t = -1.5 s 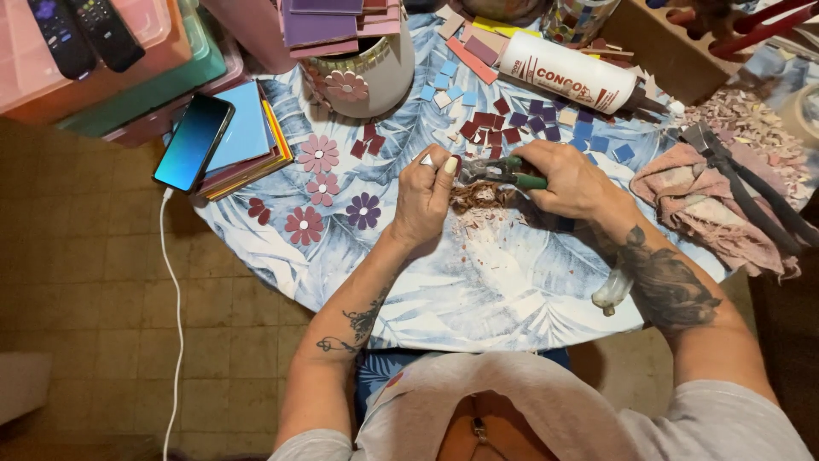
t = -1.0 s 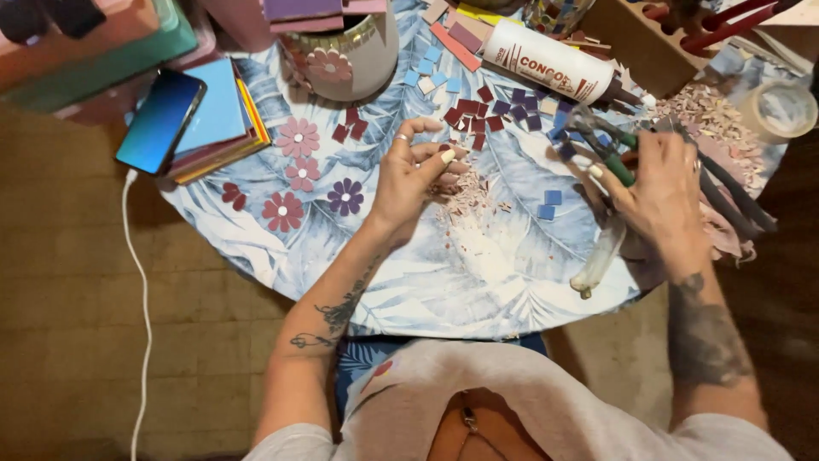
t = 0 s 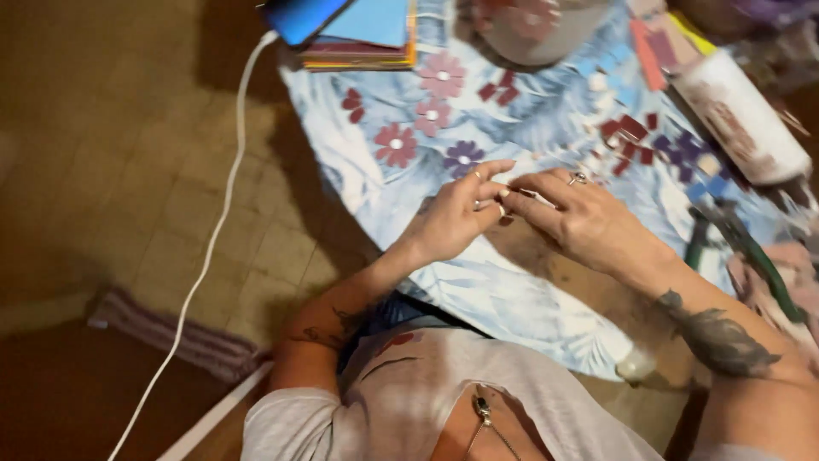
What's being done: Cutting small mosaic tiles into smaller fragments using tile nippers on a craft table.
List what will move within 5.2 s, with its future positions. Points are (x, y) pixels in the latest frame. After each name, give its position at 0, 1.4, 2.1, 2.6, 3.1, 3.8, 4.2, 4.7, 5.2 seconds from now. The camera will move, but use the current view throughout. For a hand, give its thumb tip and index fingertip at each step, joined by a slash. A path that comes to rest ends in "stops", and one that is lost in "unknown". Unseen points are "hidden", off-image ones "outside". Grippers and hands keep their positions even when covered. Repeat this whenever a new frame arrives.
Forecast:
green-handled tile nippers: (724, 228) (724, 228) (724, 228) (724, 228) (724, 228) (724, 228) (728, 168) outside outside
maroon petal-shaped tile: (504, 196) hidden hidden (482, 120) stops
small maroon tile piece: (507, 79) (507, 79) (507, 79) (507, 79) (507, 79) (507, 79) (507, 79) (532, 91) (562, 105)
left hand: (498, 212)/(512, 163) (345, 139)/(320, 104) (354, 142)/(327, 99) (353, 145)/(324, 98) (507, 225)/(521, 204) (506, 202)/(506, 172) (489, 136)/(497, 114) (490, 105)/(538, 83) (533, 91)/(524, 74)
right hand: (522, 206)/(511, 198) (380, 110)/(367, 105) (364, 111)/(355, 94) (381, 113)/(374, 94) (672, 193)/(666, 180) (710, 167)/(737, 143) (721, 228)/outside outside outside

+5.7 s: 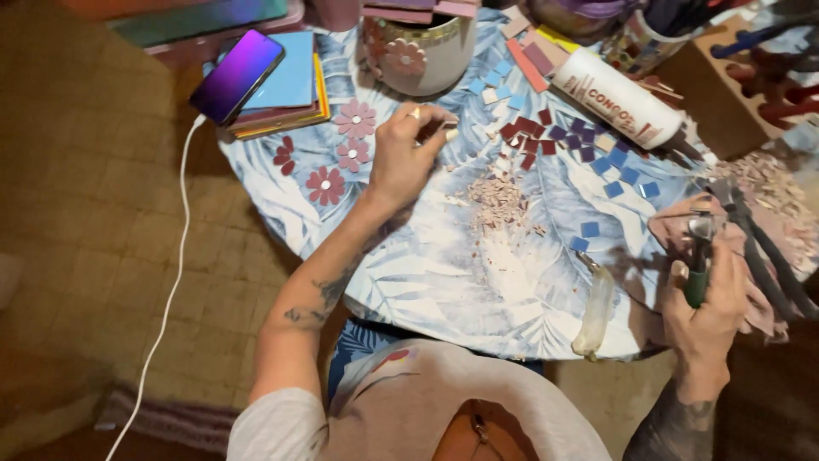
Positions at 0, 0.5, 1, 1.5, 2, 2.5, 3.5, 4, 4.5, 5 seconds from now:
green-handled tile nippers: (700, 254) (614, 147) (545, 168) (544, 176) (543, 179) stops
small maroon tile piece: (450, 125) (509, 119) (506, 141) (511, 148) stops
left hand: (452, 130)/(453, 120) (503, 129)/(500, 108) (497, 141)/(494, 128) (505, 149)/(501, 137) (507, 154)/(503, 141) (509, 153)/(505, 143) (503, 151)/(505, 138) (508, 153)/(508, 142) stops
right hand: (679, 265)/(712, 240) (602, 189)/(612, 151) (577, 195)/(572, 165) (570, 202)/(567, 174) (569, 204)/(567, 177) (569, 206)/(568, 180) (569, 205)/(568, 180) (567, 206)/(568, 174) stops

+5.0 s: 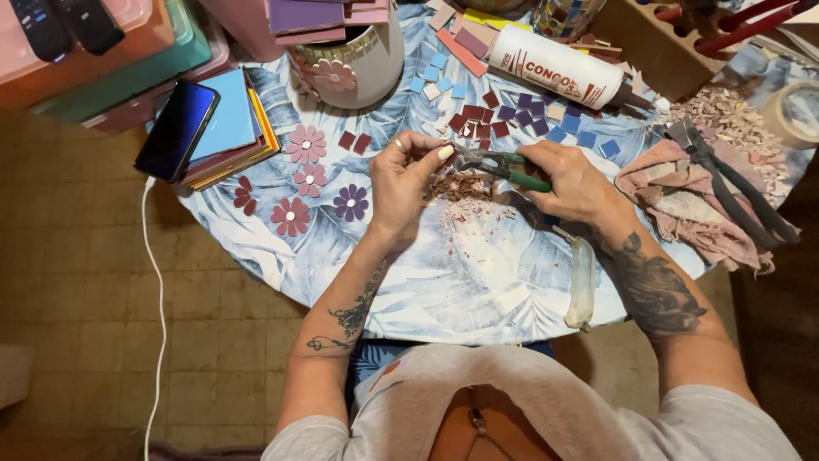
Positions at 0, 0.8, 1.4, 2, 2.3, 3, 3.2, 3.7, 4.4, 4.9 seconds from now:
left hand: (445, 151)/(444, 144) (452, 152)/(449, 145) (448, 149)/(443, 139) (452, 153)/(451, 143) (450, 153)/(448, 144) (453, 152)/(454, 144) (453, 155)/(454, 145) (451, 154)/(451, 145) (455, 158)/(456, 148) (456, 160)/(459, 151)

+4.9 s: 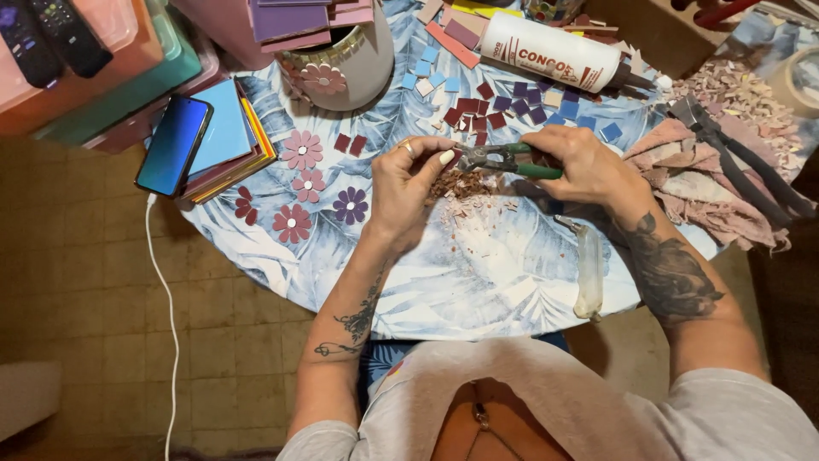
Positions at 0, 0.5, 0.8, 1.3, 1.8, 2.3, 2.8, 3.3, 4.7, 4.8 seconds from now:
left hand: (449, 155)/(452, 146) (455, 166)/(460, 156) (452, 158)/(460, 144) (454, 161)/(455, 146) (446, 156)/(452, 143) (447, 161)/(455, 149) (448, 167)/(457, 158) (441, 152)/(453, 164) (448, 167)/(442, 184) (448, 167)/(443, 184)
right hand: (528, 177)/(520, 147) (536, 179)/(524, 153) (533, 176)/(523, 151) (533, 175)/(525, 150) (532, 176)/(524, 148) (533, 179)/(520, 149) (529, 179)/(522, 154) (521, 177)/(513, 154) (520, 181)/(512, 164) (522, 180)/(514, 165)

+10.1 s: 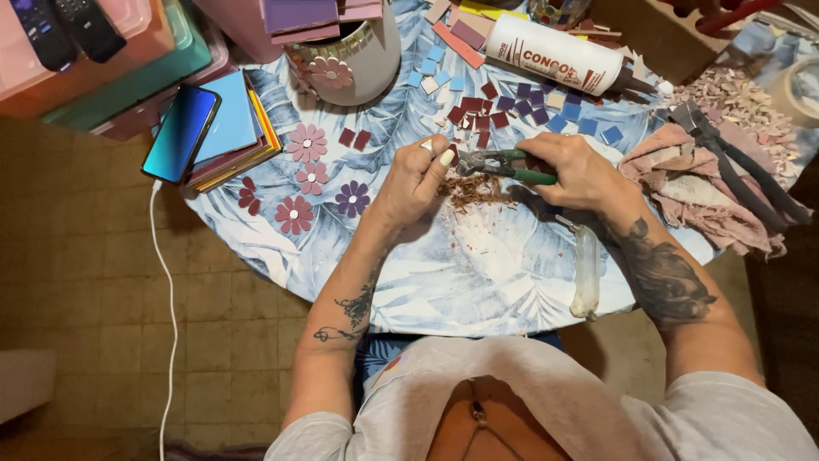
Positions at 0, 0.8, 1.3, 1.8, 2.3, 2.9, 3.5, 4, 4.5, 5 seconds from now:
green-handled tile nippers: (496, 163) (498, 166) (497, 168) (496, 167) (496, 167) (497, 166) (509, 133) (492, 153) stops
small maroon tile piece: (453, 152) (455, 155) (457, 160) (457, 162) (457, 164) (457, 164) (443, 125) (446, 136) stops
left hand: (446, 153)/(442, 173) (449, 156)/(444, 175) (452, 162)/(445, 179) (452, 160)/(446, 178) (454, 163)/(446, 180) (451, 164)/(446, 180) (439, 137)/(438, 118) (440, 143)/(445, 125) (445, 145)/(447, 128) (446, 143)/(450, 129)
right hand: (527, 181)/(516, 151) (528, 178)/(520, 162) (530, 181)/(518, 158) (532, 181)/(522, 158) (529, 181)/(518, 158) (529, 180)/(519, 156) (528, 161)/(526, 132) (521, 174)/(517, 141) (518, 177)/(514, 145) (518, 175)/(513, 149)

